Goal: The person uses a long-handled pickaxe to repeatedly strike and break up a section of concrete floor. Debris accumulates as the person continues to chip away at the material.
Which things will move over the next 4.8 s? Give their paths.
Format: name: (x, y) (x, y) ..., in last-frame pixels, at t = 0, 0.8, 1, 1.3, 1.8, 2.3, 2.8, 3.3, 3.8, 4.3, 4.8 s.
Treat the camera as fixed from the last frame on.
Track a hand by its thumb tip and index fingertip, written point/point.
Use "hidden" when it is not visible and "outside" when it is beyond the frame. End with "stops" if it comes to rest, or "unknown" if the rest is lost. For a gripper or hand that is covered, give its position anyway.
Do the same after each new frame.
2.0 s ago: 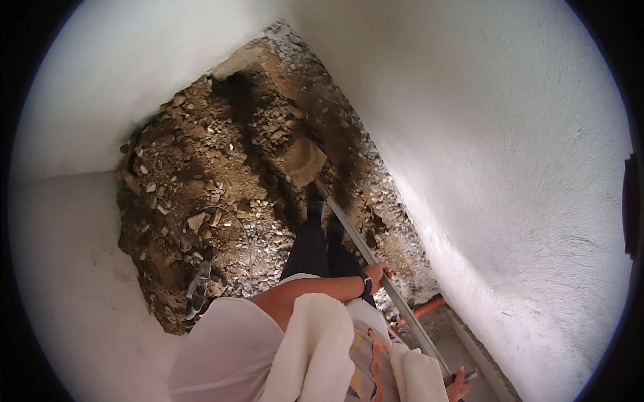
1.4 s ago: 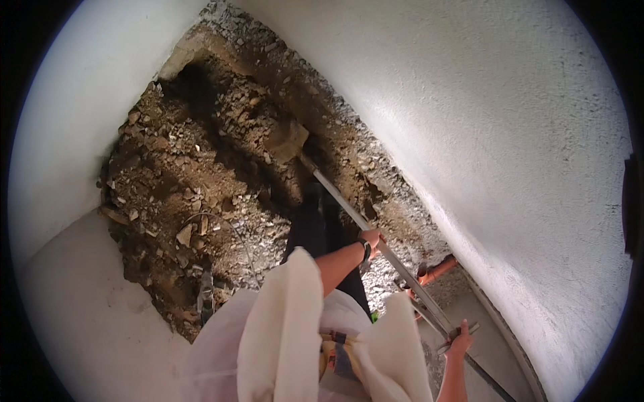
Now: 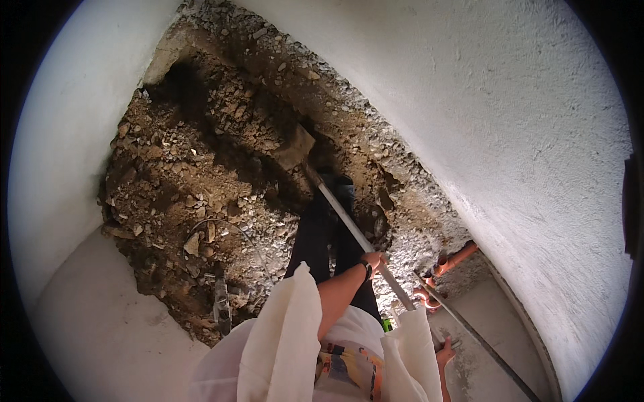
long metal-handled shovel: (357, 235) (360, 235) (361, 230) (377, 235) (303, 247) (302, 244) (367, 224) (366, 211) (355, 203) (349, 208) (343, 212)
left hand: (386, 251)/(386, 255) (385, 257)/(386, 260) (378, 241)/(379, 242) (399, 244)/(399, 249) (295, 231)/(303, 238) (264, 219)/(272, 224) (380, 224)/(381, 235) (365, 195)/(366, 200) (350, 184)/(353, 190) (345, 189)/(347, 198) (350, 206)/(353, 217)
right hand: (453, 333)/(446, 343) (459, 336)/(450, 346) (462, 327)/(457, 334) (481, 330)/(477, 337) (467, 269)/(472, 269) (466, 287)/(467, 284) (470, 343)/(467, 348) (468, 312)/(463, 320) (460, 292)/(456, 301) (449, 297)/(447, 302) (492, 310)/(492, 312)

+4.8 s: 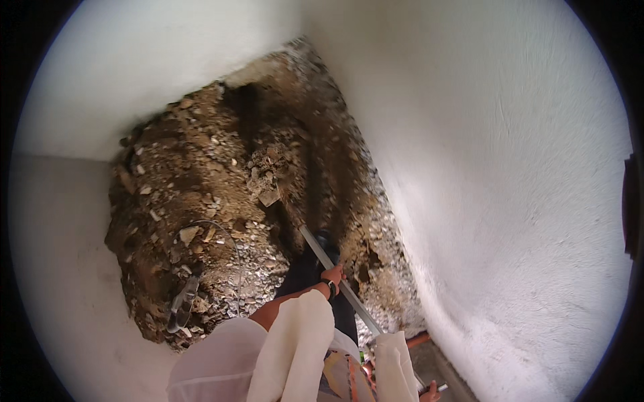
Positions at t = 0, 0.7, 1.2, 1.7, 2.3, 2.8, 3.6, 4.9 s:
long metal-handled shovel: (328, 265) (230, 252) (338, 271) (335, 282) (340, 269) (330, 269) (248, 282) (332, 275)
left hand: (337, 261)/(337, 270) (198, 219)/(200, 230) (353, 276)/(353, 284) (345, 285)/(343, 291) (337, 258)/(338, 262) (330, 255)/(328, 259) (192, 233)/(193, 246) (337, 271)/(337, 276)
right hand: (435, 377)/(434, 381) (410, 304)/(411, 309) (419, 396)/(414, 401) (413, 398)/outside (417, 362)/(412, 370) (406, 365)/(399, 374) (383, 324)/(385, 327) (414, 373)/(410, 380)

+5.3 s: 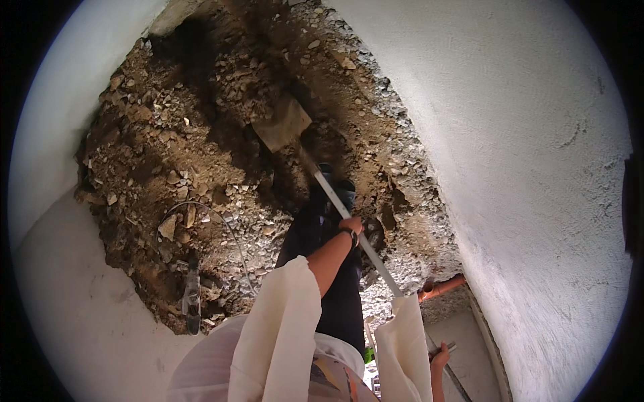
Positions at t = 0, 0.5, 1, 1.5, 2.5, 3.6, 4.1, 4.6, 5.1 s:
long metal-handled shovel: (349, 220) (343, 218) (272, 253) (260, 249) (387, 241) (354, 236) (372, 233) (400, 250) (362, 152)
left hand: (354, 219)/(355, 223) (344, 202)/(343, 210) (232, 220)/(235, 225) (210, 207)/(214, 214) (364, 190)/(378, 191) (363, 223)/(367, 223) (356, 165)/(360, 167) (366, 143)/(374, 154) (351, 100)/(360, 112)
right hand: (446, 342)/(439, 349) (448, 330)/(440, 341) (462, 315)/(464, 315) (452, 308)/(452, 305) (492, 363)/(480, 369) (432, 360)/(426, 365) (502, 374)/(488, 382) unknown

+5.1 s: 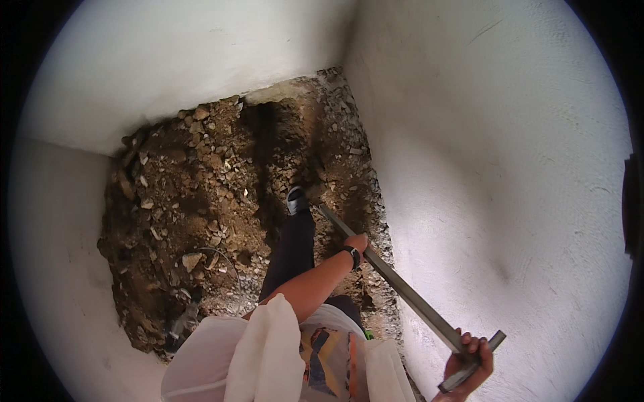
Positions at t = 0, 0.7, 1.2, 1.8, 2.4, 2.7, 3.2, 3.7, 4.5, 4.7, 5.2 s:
long metal-handled shovel: (378, 264) (359, 282) (354, 286) (372, 279) (340, 284) (342, 279) (342, 279) (336, 271) (327, 274) (325, 284) (320, 296)
left hand: (364, 232)/(367, 241) (337, 231)/(339, 233) (346, 281)/(340, 286) (359, 250)/(357, 260) (337, 288)/(328, 291) (329, 260)/(322, 265) (322, 242)/(313, 246) (319, 254)/(315, 261) (328, 250)/(328, 254) (327, 265)/(327, 271) (317, 281)/(317, 285)
right hand: (488, 342)/(479, 348) (434, 364)/(432, 362) (416, 369)/(414, 368) (446, 341)/(438, 345) (391, 361)/(380, 364) (391, 355)/(381, 360) (388, 347)/(378, 353) (386, 344)/(377, 350) (380, 363)/(373, 365) (379, 379)/(372, 382) (427, 390)/(418, 397)

